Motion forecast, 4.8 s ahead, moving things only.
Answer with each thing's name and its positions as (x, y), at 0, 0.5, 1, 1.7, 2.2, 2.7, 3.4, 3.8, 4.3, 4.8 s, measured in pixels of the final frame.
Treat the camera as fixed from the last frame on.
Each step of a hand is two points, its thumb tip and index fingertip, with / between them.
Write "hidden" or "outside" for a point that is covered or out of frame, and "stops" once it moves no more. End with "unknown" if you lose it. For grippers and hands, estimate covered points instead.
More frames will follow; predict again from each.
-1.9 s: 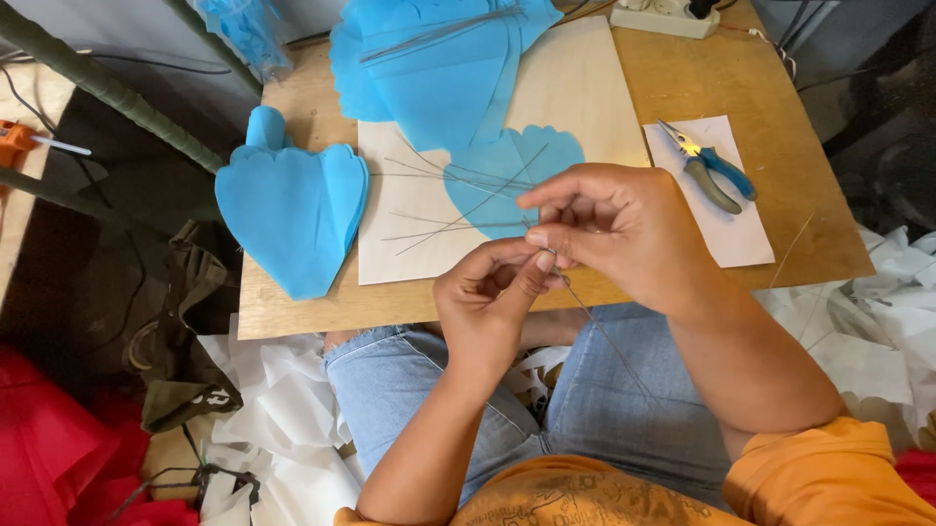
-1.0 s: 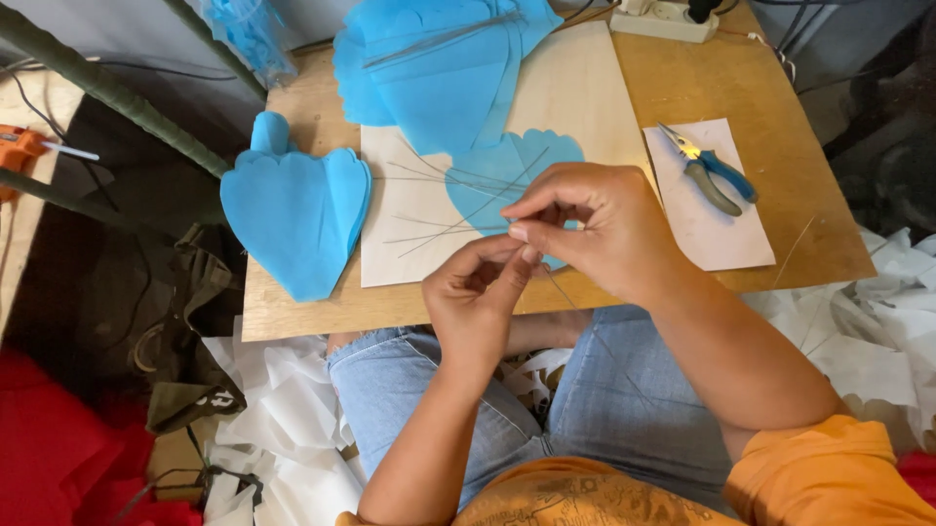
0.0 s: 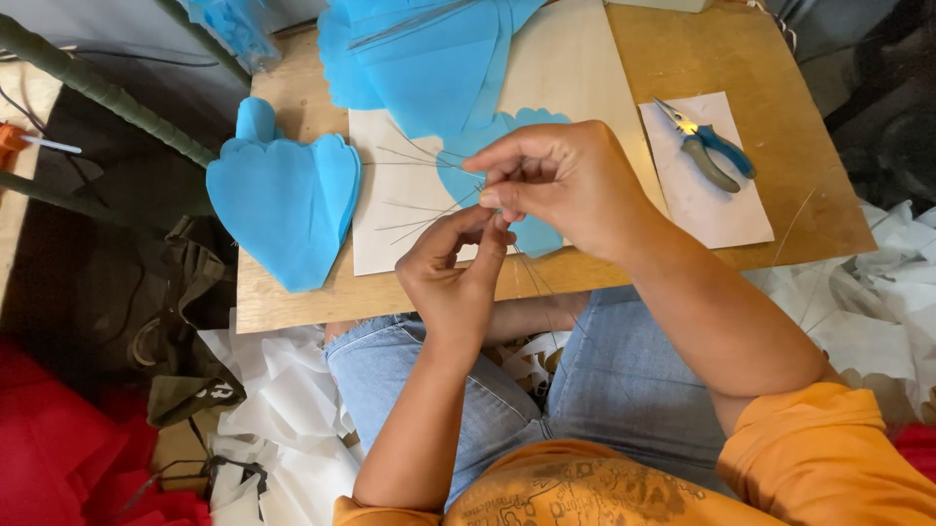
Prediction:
long thin metal wire: (516, 248) (527, 239) (533, 229) (493, 214) (510, 226) (506, 190) (478, 218) (464, 215) (444, 208) (422, 198)
left hand: (507, 215)/(504, 208) (523, 228)/(518, 212) (539, 240)/(534, 231) (503, 211)/(498, 203) (512, 211)/(507, 204) (560, 282)/(555, 270) (524, 258)/(521, 252) (523, 256)/(518, 250) (524, 263)/(521, 257) (523, 267)/(521, 261)
right hand: (481, 201)/(478, 182) (490, 183)/(494, 179) (497, 141)/(504, 137) (543, 185)/(536, 179) (532, 246)/(523, 237) (537, 228)/(524, 217) (570, 320)/(572, 294) (578, 304)/(575, 285) (572, 306)/(573, 297) (574, 295)/(576, 298)

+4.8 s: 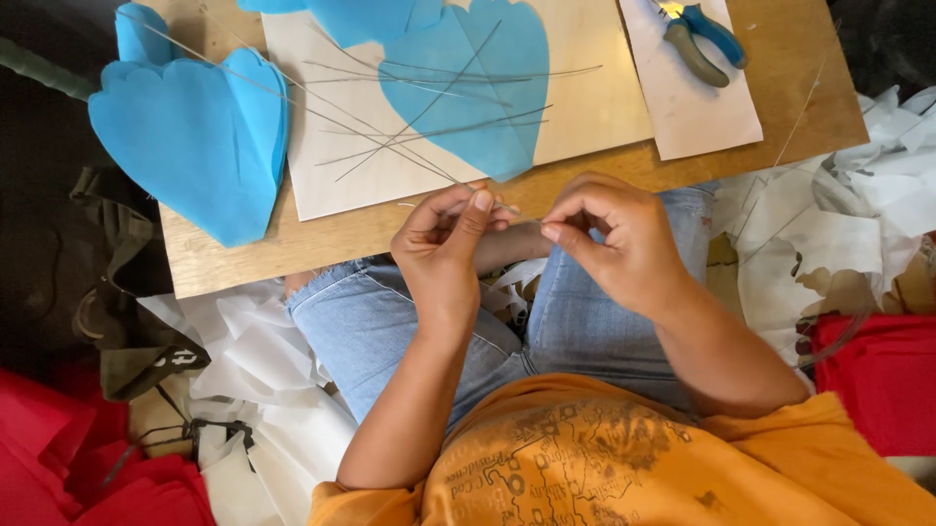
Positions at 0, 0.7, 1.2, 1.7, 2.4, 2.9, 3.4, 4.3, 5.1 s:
needle-nose pliers with blue and grey handles: (687, 26) (687, 26) (687, 26) (683, 32) (832, 239) (609, 254) (597, 255) (583, 245) (575, 241)
long thin metal wire: (351, 120) (544, 282) (544, 261) (612, 233) (600, 177) (605, 188) (623, 189) (649, 214) (645, 216)
left hand: (484, 196)/(481, 190) (537, 286)/(545, 293) (537, 273)/(549, 267) (526, 290)/(544, 294) (526, 242)/(538, 238) (543, 240)/(559, 246) (554, 241)/(570, 245) (583, 265)/(592, 282) (584, 262)/(589, 289)
right hand: (545, 224)/(547, 227) (551, 283)/(562, 277) (557, 250)/(551, 259) (667, 55)/(702, 31) (740, 328)/(740, 333) (628, 310)/(621, 337) (612, 314)/(629, 333) (608, 297)/(602, 289) (599, 279)/(611, 279)

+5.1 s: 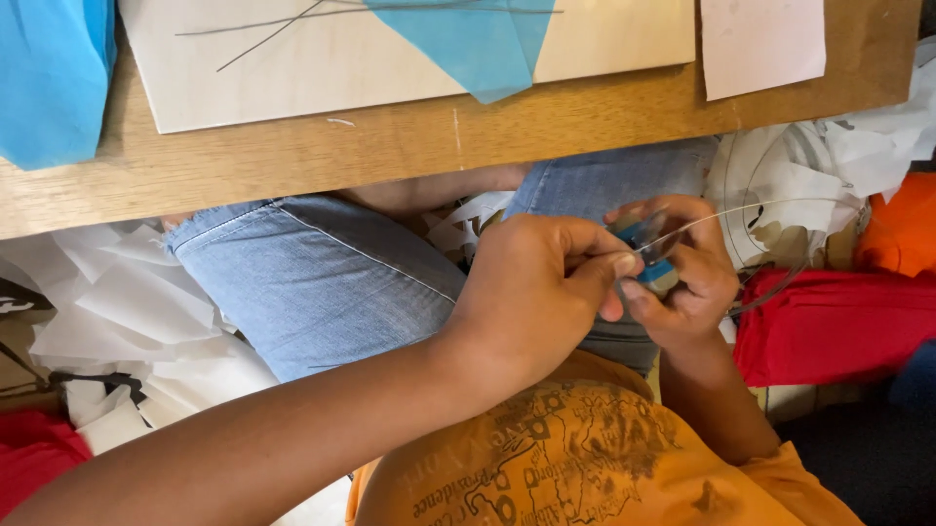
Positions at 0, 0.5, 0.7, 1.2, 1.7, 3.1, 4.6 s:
needle-nose pliers with blue and grey handles: (648, 250) (646, 252) (645, 251) (590, 233) (531, 208) (480, 277) outside
long thin metal wire: (736, 209) (731, 211) (731, 206) (668, 168) (595, 162) (619, 176) (401, 293)
left hand: (626, 257)/(629, 297) (630, 256)/(635, 290) (631, 252)/(629, 291) (564, 226)/(573, 231) (507, 199)/(510, 205) (486, 223)/(516, 221) (285, 181)/(331, 212)
right hand: (631, 273)/(636, 265) (626, 271)/(631, 271) (618, 268)/(626, 269) (542, 254)/(559, 225) (522, 228)/(536, 222) (443, 280)/(457, 228) outside

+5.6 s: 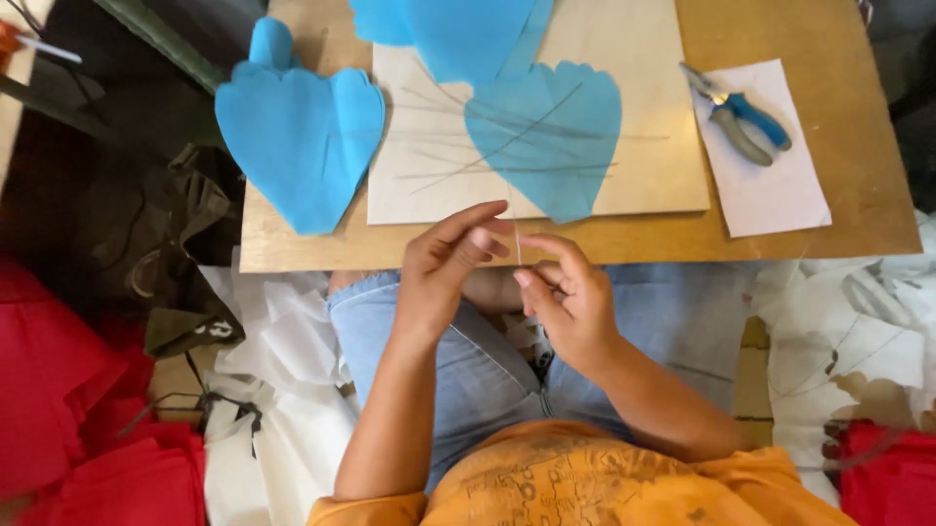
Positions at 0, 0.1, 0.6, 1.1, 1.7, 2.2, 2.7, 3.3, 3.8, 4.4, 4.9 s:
left hand: (488, 229)/(497, 201) (515, 252)/(510, 216) (521, 249)/(513, 230) (533, 249)/(520, 231) (541, 253)/(530, 218) (512, 195)/(511, 162) (494, 183)/(515, 173) (497, 181)/(511, 163) (522, 208)/(519, 159) (512, 224)/(505, 199) (510, 227)/(506, 219)
right hand: (522, 274)/(521, 240) (511, 288)/(516, 251) (533, 284)/(531, 266) (546, 279)/(536, 270) (546, 278)/(534, 270) (547, 284)/(534, 277) (539, 292)/(527, 284) (544, 285)/(533, 278) (544, 277)/(532, 269) (537, 278)/(530, 274) (559, 273)/(550, 269)

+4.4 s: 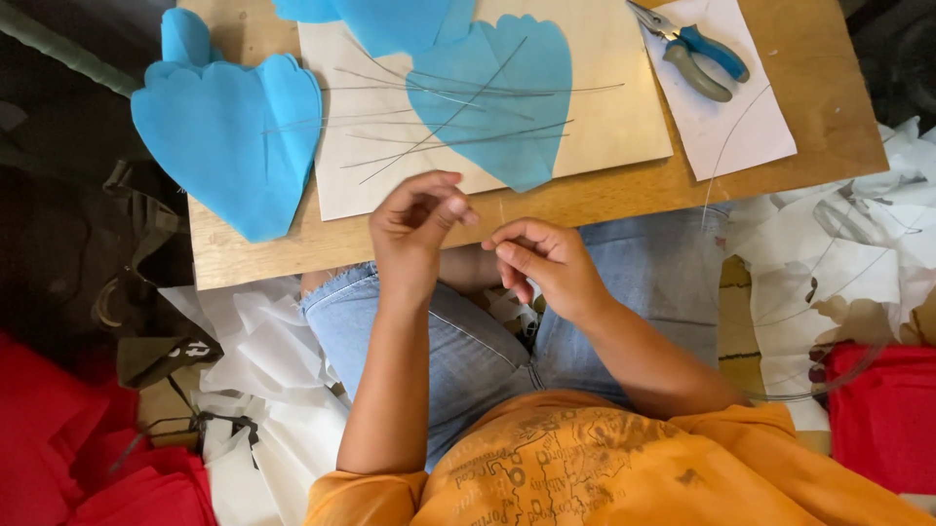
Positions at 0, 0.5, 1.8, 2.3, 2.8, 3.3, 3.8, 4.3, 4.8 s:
long thin metal wire: (474, 234) (486, 229) (488, 223) (444, 181) (404, 159) (426, 178) (440, 186) (439, 179) (645, 164)
left hand: (464, 199)/(453, 173) (464, 201)/(458, 193) (443, 183)/(437, 170) (417, 149)/(405, 133) (277, 62)/(256, 42) (278, 70)/(264, 55) (283, 80)/(271, 63) (321, 71)/(313, 57) (404, 149)/(395, 120)
right hand: (501, 251)/(493, 247) (523, 241)/(513, 239) (529, 270)/(515, 238) (527, 277)/(507, 252) (561, 290)/(537, 271) (587, 302)/(566, 292) (607, 301)/(587, 295) (570, 311)/(541, 293) (668, 265)/(648, 238)

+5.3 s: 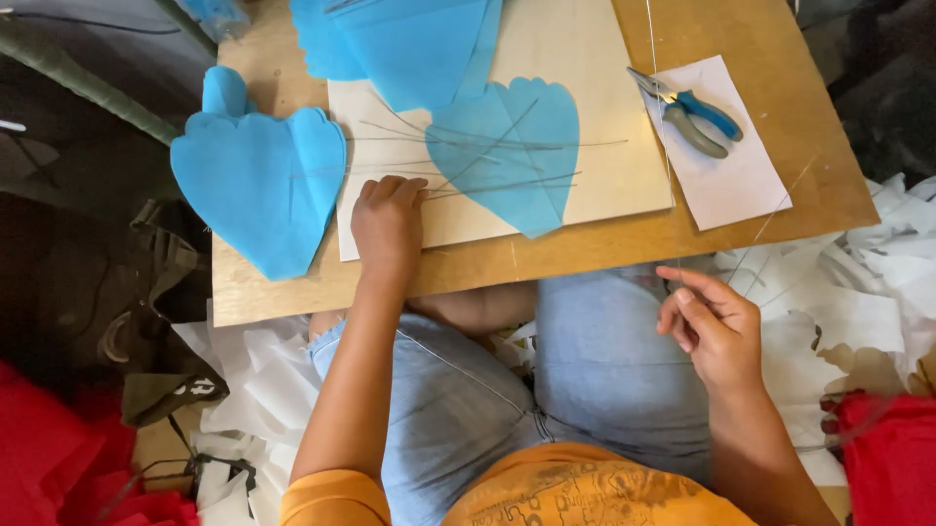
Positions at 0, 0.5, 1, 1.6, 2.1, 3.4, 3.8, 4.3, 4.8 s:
long thin metal wire: (660, 124) (642, 97) (662, 133) hidden hidden (661, 43) stops
bunch of thin cut wires: (480, 156) (480, 156) (480, 156) (480, 156) (480, 156) (443, 178) (442, 175) (434, 199) (514, 45)
left hand: (422, 196)/(420, 186) (411, 160)/(413, 165) (476, 173)/(484, 165) (446, 335)/(451, 317) (400, 326)/(403, 314) (401, 324)/(404, 319) (399, 325)/(405, 319) (405, 326)/(406, 320) (453, 313)/(459, 303)
right hand: (683, 293)/(666, 269) (666, 266)/(650, 245) (704, 238)/(698, 211) (785, 194)/(810, 182) (673, 147)/(688, 150) (472, 177)/(463, 173) (432, 199)/(443, 185) (442, 200)/(438, 195) (507, 72)/(531, 86)

